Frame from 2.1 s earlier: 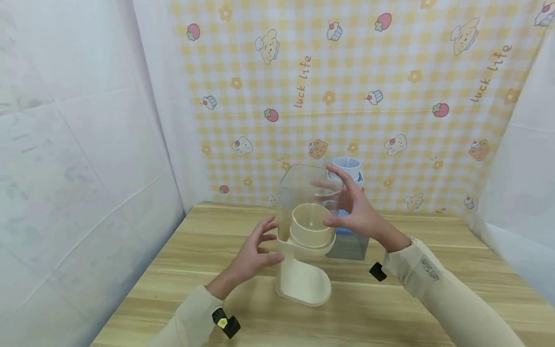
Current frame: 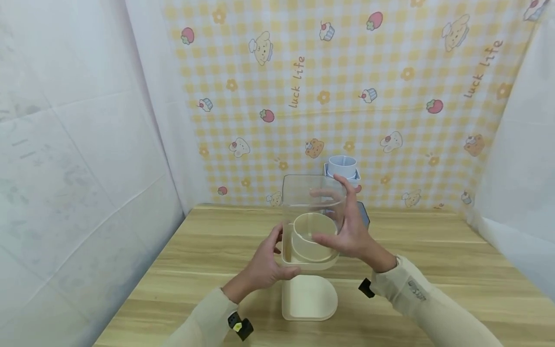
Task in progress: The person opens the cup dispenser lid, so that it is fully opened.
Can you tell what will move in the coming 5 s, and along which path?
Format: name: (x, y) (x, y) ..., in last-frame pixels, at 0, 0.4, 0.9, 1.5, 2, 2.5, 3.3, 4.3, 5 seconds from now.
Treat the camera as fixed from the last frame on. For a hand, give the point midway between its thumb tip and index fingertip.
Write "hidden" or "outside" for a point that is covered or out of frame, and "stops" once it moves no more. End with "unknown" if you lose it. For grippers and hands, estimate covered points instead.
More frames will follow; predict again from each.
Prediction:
clear plastic dispenser lid: (312, 216) (312, 216) (313, 216) (312, 214) (313, 213) (315, 213) (316, 212) (316, 211) (335, 198)
right hand: (321, 204) (320, 206) (323, 203) (323, 209) (322, 201) (325, 204) (326, 202) (326, 197) (351, 182)

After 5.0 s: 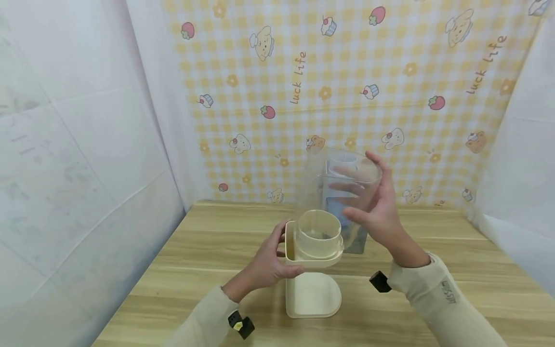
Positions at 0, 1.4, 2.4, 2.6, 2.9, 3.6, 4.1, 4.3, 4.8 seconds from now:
cream cup dispenser base: (312, 264) (302, 255) (291, 247) (290, 244) (289, 242) (289, 232) (287, 224) (288, 222) (288, 214)
clear plastic dispenser lid: (337, 196) (385, 224) (364, 245) (361, 248) (353, 253) (338, 256) (329, 259) (327, 259) (323, 259)
left hand: (298, 243) (282, 234) (268, 226) (271, 222) (277, 219) (276, 211) (277, 204) (278, 202) (279, 193)
right hand: (354, 179) (407, 209) (383, 230) (377, 232) (366, 238) (347, 244) (339, 247) (337, 246) (333, 245)

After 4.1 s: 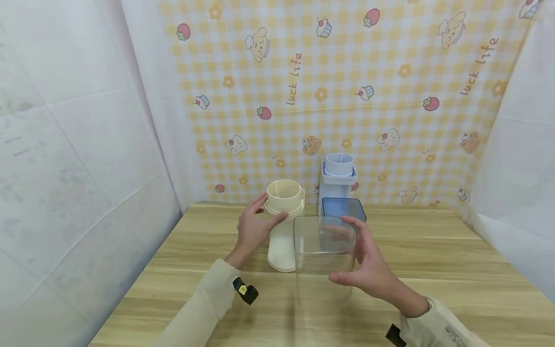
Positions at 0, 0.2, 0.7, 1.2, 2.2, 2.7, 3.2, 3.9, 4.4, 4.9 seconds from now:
cream cup dispenser base: (284, 225) (284, 222) (285, 215) (284, 207) (286, 194) (286, 189) stops
clear plastic dispenser lid: (324, 259) (323, 259) (319, 259) (315, 260) (305, 255) (298, 247) (296, 239) (290, 230) (287, 227) (285, 223)
left hand: (274, 205) (274, 203) (275, 194) (275, 188) (276, 175) (278, 171) (277, 169) (262, 174) (241, 187) (248, 207)
right hand: (334, 247) (332, 246) (329, 245) (324, 244) (312, 240) (304, 234) (300, 227) (294, 220) (292, 217) (291, 214)

